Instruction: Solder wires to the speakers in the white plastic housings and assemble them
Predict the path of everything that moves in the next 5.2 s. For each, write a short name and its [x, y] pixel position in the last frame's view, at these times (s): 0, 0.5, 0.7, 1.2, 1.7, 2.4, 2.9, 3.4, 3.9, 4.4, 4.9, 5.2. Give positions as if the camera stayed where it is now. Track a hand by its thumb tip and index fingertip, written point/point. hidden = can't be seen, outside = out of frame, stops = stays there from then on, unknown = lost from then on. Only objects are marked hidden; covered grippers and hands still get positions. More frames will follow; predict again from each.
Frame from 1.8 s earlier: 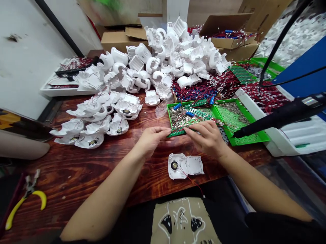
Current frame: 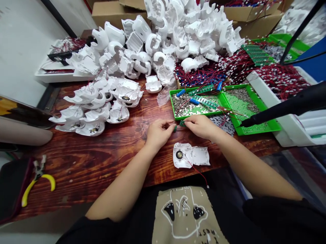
right hand: [185, 123]/[184, 128] [181, 126]/[180, 130] [183, 122]/[182, 128] [184, 126]/[177, 127] [181, 126]/[182, 128] [185, 123]/[180, 124] [181, 125]/[181, 127] [183, 122]/[182, 123] [183, 127]/[179, 124] [182, 126]/[183, 127] [184, 122]/[184, 123] [184, 127]/[180, 126]

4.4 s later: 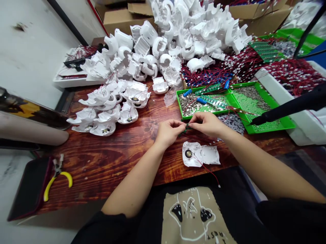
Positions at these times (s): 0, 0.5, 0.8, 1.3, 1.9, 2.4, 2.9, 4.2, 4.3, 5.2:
right hand: [190, 125]/[191, 126] [193, 121]/[192, 122] [193, 125]/[188, 125] [193, 126]/[191, 126] [195, 118]/[194, 118] [189, 123]/[188, 121] [191, 123]/[191, 124] [191, 123]/[189, 124] [191, 124]/[189, 124] [194, 119]/[190, 118]

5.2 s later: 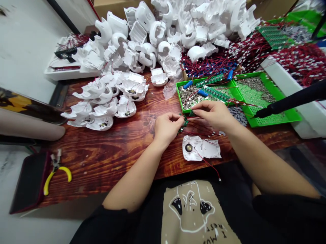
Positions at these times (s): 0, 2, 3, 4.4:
green strip of wired circuit boards: [186, 120] [181, 124] hidden [183, 125]
small green board with wires: hidden [266, 64] [296, 76] [207, 148]
left hand: [183, 118]/[182, 120] [180, 112]/[178, 113] [207, 119]/[204, 115] [196, 171]/[202, 167]
right hand: [194, 112]/[191, 111] [305, 30]/[297, 39] [305, 77]/[323, 63] [213, 147]/[211, 145]

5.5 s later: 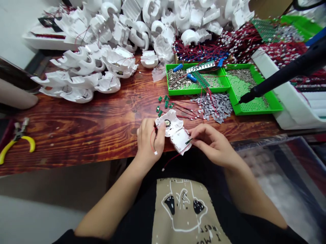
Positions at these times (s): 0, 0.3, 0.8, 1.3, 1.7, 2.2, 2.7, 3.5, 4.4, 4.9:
white plastic housing with speaker: [175, 132] [168, 132] [173, 108] [159, 130] [156, 137] [156, 139] [160, 139] [155, 135] [156, 136] [151, 126]
small green board with wires: [188, 142] [182, 143] [183, 126] [184, 140] [154, 136] [155, 138] [160, 139] [152, 133] [153, 134] [149, 125]
left hand: [164, 123]/[161, 128] [159, 119]/[156, 119] [170, 110]/[175, 101] [147, 120]/[151, 114] [146, 129]/[149, 125] [149, 131]/[151, 125] [154, 135]/[156, 125] [146, 125]/[151, 123] [145, 123]/[150, 124] [143, 113]/[146, 116]
right hand: [193, 141]/[195, 139] [186, 145]/[190, 140] [185, 128]/[190, 125] [183, 137]/[181, 130] [163, 136]/[158, 136] [164, 134]/[162, 138] [167, 135]/[164, 138] [156, 133]/[157, 131] [157, 135]/[166, 124] [152, 130]/[162, 115]

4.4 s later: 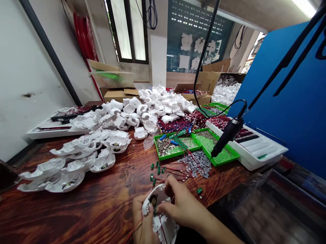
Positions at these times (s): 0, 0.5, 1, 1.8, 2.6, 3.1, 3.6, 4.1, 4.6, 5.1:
white plastic housing with speaker: [159, 213] [154, 201] [142, 198] [132, 185] [148, 165] stops
white plastic housing with speaker: [117, 140] [117, 140] [117, 140] [117, 140] [117, 140] [117, 140] [118, 140] [150, 177] [171, 199] [174, 212]
small green board with wires: [156, 211] [152, 201] [140, 193] [131, 183] [147, 164] stops
small green board with wires: hidden hidden hidden [159, 166] [183, 148] [188, 156] [194, 165] [201, 178] [187, 220] [187, 240]
left hand: [149, 200]/[151, 199] [148, 189]/[147, 190] [138, 184]/[136, 185] [127, 176]/[128, 175] [144, 159]/[144, 157] [120, 152]/[113, 139] [121, 144]/[103, 140] [131, 196]/[133, 159] [171, 234]/[174, 201] [159, 230]/[160, 219]
right hand: [160, 212]/[166, 195] [155, 206]/[162, 184] [140, 195]/[151, 180] [161, 170]/[156, 172] [187, 142]/[189, 142] [191, 157]/[192, 156] unknown

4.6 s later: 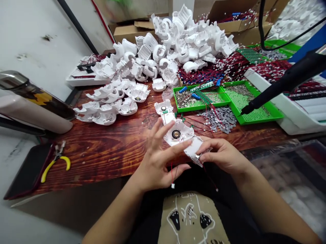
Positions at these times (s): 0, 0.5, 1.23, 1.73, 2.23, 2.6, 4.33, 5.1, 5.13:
white plastic housing with speaker: [185, 140] [186, 150] [185, 146] [176, 146] [179, 148] [179, 149] [156, 131] stops
white plastic housing with speaker: [138, 93] [138, 93] [138, 93] [138, 93] [138, 93] [138, 93] [138, 93] [134, 88] [133, 88]
small green board with wires: [198, 157] [195, 167] [192, 165] [188, 166] [182, 148] [181, 149] [154, 129] stops
small green board with wires: hidden hidden hidden hidden hidden hidden [184, 121] [221, 105] [219, 104]
left hand: [182, 162]/[188, 141] [173, 158]/[174, 151] [166, 150]/[163, 147] [164, 141]/[173, 134] [169, 145]/[175, 133] [168, 147]/[175, 138] [121, 119]/[116, 127] [142, 93]/[124, 88] [141, 92]/[123, 86]
right hand: [199, 160]/[199, 155] [197, 171]/[199, 167] [192, 168]/[194, 163] [187, 167]/[186, 163] [181, 149]/[181, 147] [182, 148]/[183, 150] [191, 130]/[187, 130] [223, 104]/[222, 104] [223, 102]/[221, 102]

